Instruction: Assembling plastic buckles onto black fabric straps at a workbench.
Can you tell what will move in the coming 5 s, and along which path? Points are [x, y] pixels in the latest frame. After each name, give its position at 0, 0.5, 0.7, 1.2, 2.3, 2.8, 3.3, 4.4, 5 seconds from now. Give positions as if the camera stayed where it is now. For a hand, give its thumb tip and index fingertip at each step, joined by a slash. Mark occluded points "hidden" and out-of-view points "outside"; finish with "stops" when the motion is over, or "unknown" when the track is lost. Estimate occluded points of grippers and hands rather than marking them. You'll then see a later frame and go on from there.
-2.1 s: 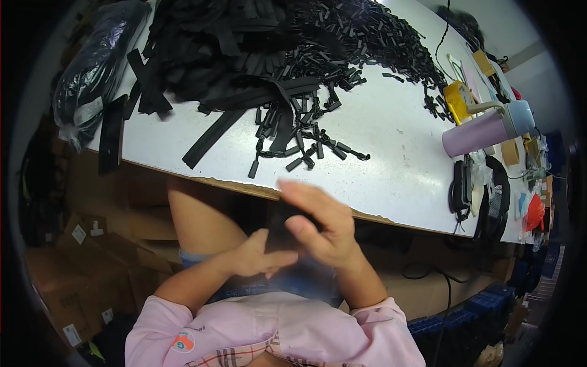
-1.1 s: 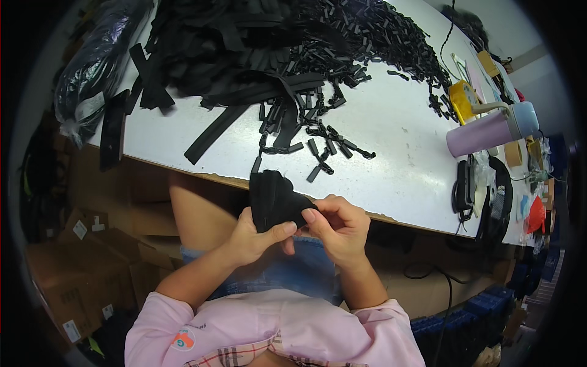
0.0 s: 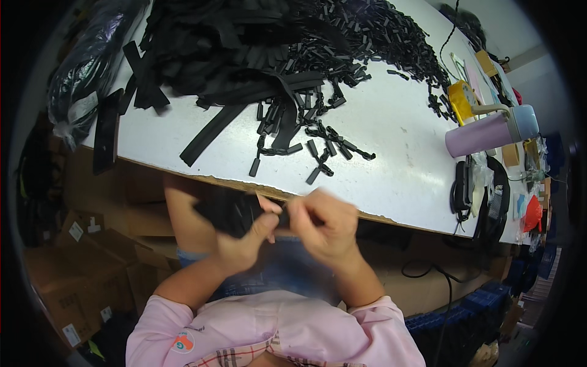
bundle of black fabric straps: [233, 211] [245, 188] [247, 193] [263, 192] [247, 191] [236, 195] [249, 195] [244, 205] [219, 171]
black plastic zipper slider: [316, 156] [335, 159] [292, 212] [297, 214] [295, 199] [286, 193] [289, 197] hidden hidden
black plastic zipper slider: [316, 172] [323, 167] stops
left hand: [274, 218]/[273, 210] [279, 203]/[278, 194] [285, 211]/[287, 204] [289, 220]/[290, 210] [286, 212]/[286, 197] [282, 209]/[280, 195] [285, 218]/[288, 203] [281, 219]/[282, 205] [251, 187]/[256, 188]
right hand: [292, 206]/[297, 206] [340, 168]/[340, 162] [304, 214]/[298, 208] [306, 214]/[303, 207] [304, 199]/[314, 188] [291, 210]/[294, 205] [297, 216]/[300, 220] [292, 217]/[289, 216] [263, 232]/[271, 222]

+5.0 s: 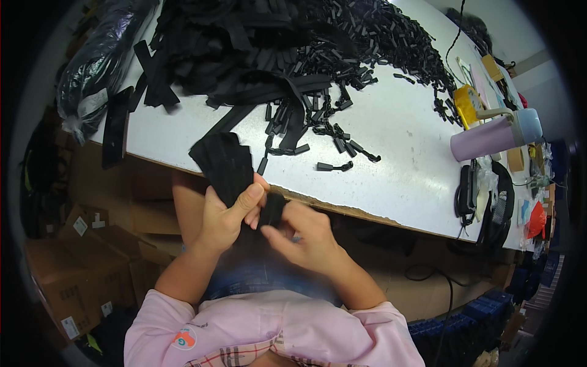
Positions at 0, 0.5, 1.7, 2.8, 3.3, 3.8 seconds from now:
bundle of black fabric straps: [227, 170] [251, 188] [267, 198] [264, 194] [252, 188] [246, 189]
black plastic zipper slider: [333, 167] [333, 167] [301, 196] [298, 188] [298, 189] [302, 195]
left hand: [258, 185]/[263, 187] [283, 216]/[280, 206] [299, 214]/[301, 209] [290, 212]/[290, 207] [293, 211]/[292, 198] [290, 210]/[289, 192]
right hand: [268, 231]/[276, 221] [297, 213]/[295, 213] [310, 210]/[312, 203] [303, 213]/[298, 204] [299, 217]/[298, 206] [302, 213]/[302, 207]

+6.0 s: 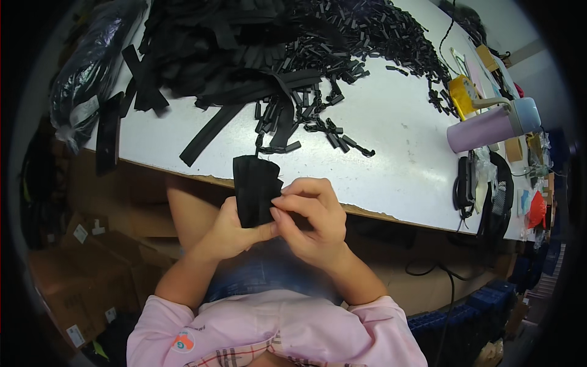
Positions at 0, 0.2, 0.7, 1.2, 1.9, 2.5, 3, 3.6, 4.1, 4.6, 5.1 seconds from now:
bundle of black fabric straps: [256, 191] [256, 193] [253, 182] [279, 202] [252, 202] [254, 183] [248, 188] [238, 195] [244, 189] [241, 196] [228, 170]
black plastic zipper slider: hidden hidden hidden hidden hidden [324, 150] [285, 181] [290, 195] hidden hidden hidden
left hand: [280, 221]/[282, 211] [283, 224]/[283, 211] [268, 198]/[269, 220] [294, 231]/[294, 233] [286, 217]/[288, 212] [277, 204]/[284, 201] [286, 206]/[286, 199] [282, 208]/[282, 191] [285, 219]/[288, 202] [284, 215]/[284, 203] [258, 186]/[261, 187]
right hand: [275, 210]/[278, 192] [280, 217]/[284, 199] [305, 155]/[312, 122] [294, 222]/[299, 205] [298, 222]/[298, 219] [334, 155]/[332, 144] [302, 204]/[301, 195] [292, 210]/[295, 204] [294, 215]/[295, 215] [294, 216]/[291, 214] [267, 232]/[270, 218]

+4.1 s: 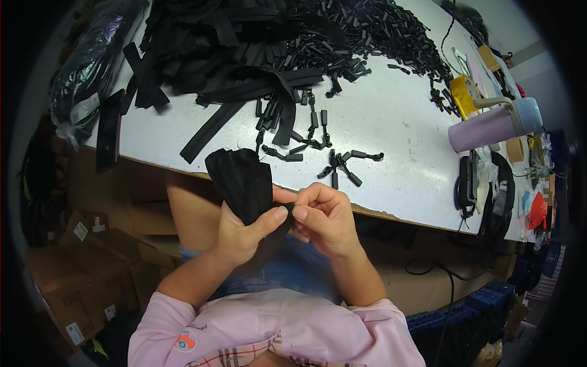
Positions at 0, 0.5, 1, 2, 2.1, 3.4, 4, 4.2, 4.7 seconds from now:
bundle of black fabric straps: [244, 185] [242, 193] [229, 167] [262, 190] [263, 190] [222, 179] [221, 180] [224, 181] [235, 187]
black plastic zipper slider: [285, 156] [285, 156] [285, 156] [285, 156] [285, 156] hidden [277, 159] [276, 167] [276, 176]
left hand: [285, 216]/[288, 199] [284, 212]/[285, 200] [259, 183]/[261, 184] [288, 249]/[282, 191] [289, 251]/[283, 193] [254, 194]/[258, 187] [256, 195]/[257, 188] [260, 195]/[260, 189] [271, 203]/[272, 195]
right hand: [295, 212]/[296, 212] [294, 214]/[292, 211] [267, 230]/[270, 215] [270, 236]/[273, 231] [270, 237]/[272, 233] [281, 172]/[289, 167] [278, 177]/[274, 169] [282, 182]/[278, 174] [286, 199]/[282, 193]

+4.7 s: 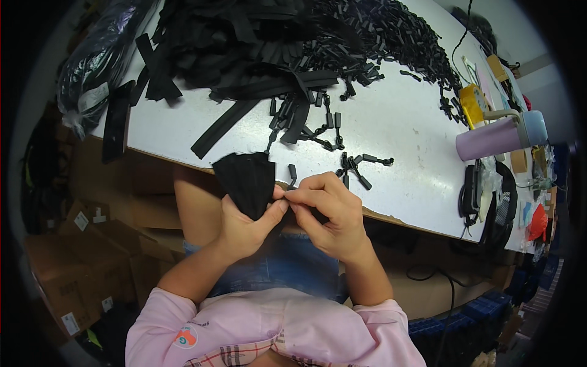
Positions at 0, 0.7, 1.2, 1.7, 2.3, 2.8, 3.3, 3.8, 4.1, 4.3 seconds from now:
bundle of black fabric straps: [248, 184] [247, 183] [246, 188] [240, 183] [247, 179] [255, 175] [264, 175] [255, 178] [257, 180] [249, 180]
black plastic zipper slider: [317, 139] [317, 139] [317, 139] [317, 139] [317, 139] [317, 139] [319, 145] [301, 175] [301, 178] [298, 182]
right hand: [298, 199]/[295, 193] [298, 207]/[301, 205] [297, 212]/[295, 212] [283, 220]/[289, 210] [294, 210]/[294, 209] [332, 162]/[336, 149] [332, 151]/[333, 144] [309, 197]/[307, 189] [310, 200]/[302, 193] [305, 201]/[302, 191]

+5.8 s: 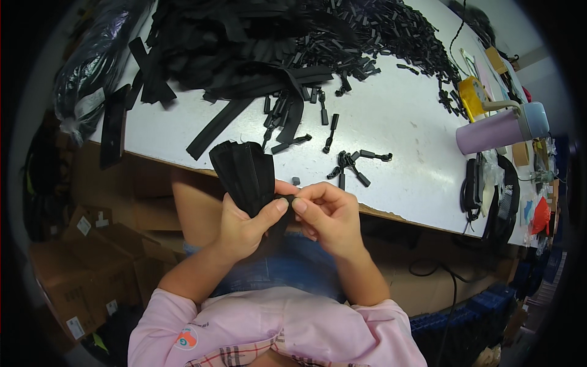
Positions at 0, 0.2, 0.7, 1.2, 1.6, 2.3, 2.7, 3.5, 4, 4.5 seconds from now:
bundle of black fabric straps: [245, 177] [239, 182] [237, 179] [256, 178] [239, 177] [244, 173] [248, 178] [234, 183] stops
black plastic zipper slider: [295, 183] [293, 183] [293, 195] hidden hidden hidden hidden hidden hidden hidden
black plastic zipper slider: [289, 144] [289, 144] [289, 144] [289, 144] [289, 144] [290, 146] [291, 179] [288, 187] hidden hidden
left hand: [285, 203]/[290, 188] [282, 203]/[287, 187] [279, 202]/[282, 197] [279, 206]/[281, 193] [278, 206]/[274, 195] [276, 194]/[275, 189] [286, 196]/[286, 190] [281, 200]/[281, 184] stops
right hand: [295, 204]/[294, 206] [292, 208]/[290, 208] [290, 209]/[294, 203] [272, 215]/[279, 198] [289, 206]/[288, 205] [311, 156]/[312, 155] [296, 196]/[301, 190] [291, 201]/[296, 194] [295, 208]/[295, 203] [291, 208]/[289, 206]

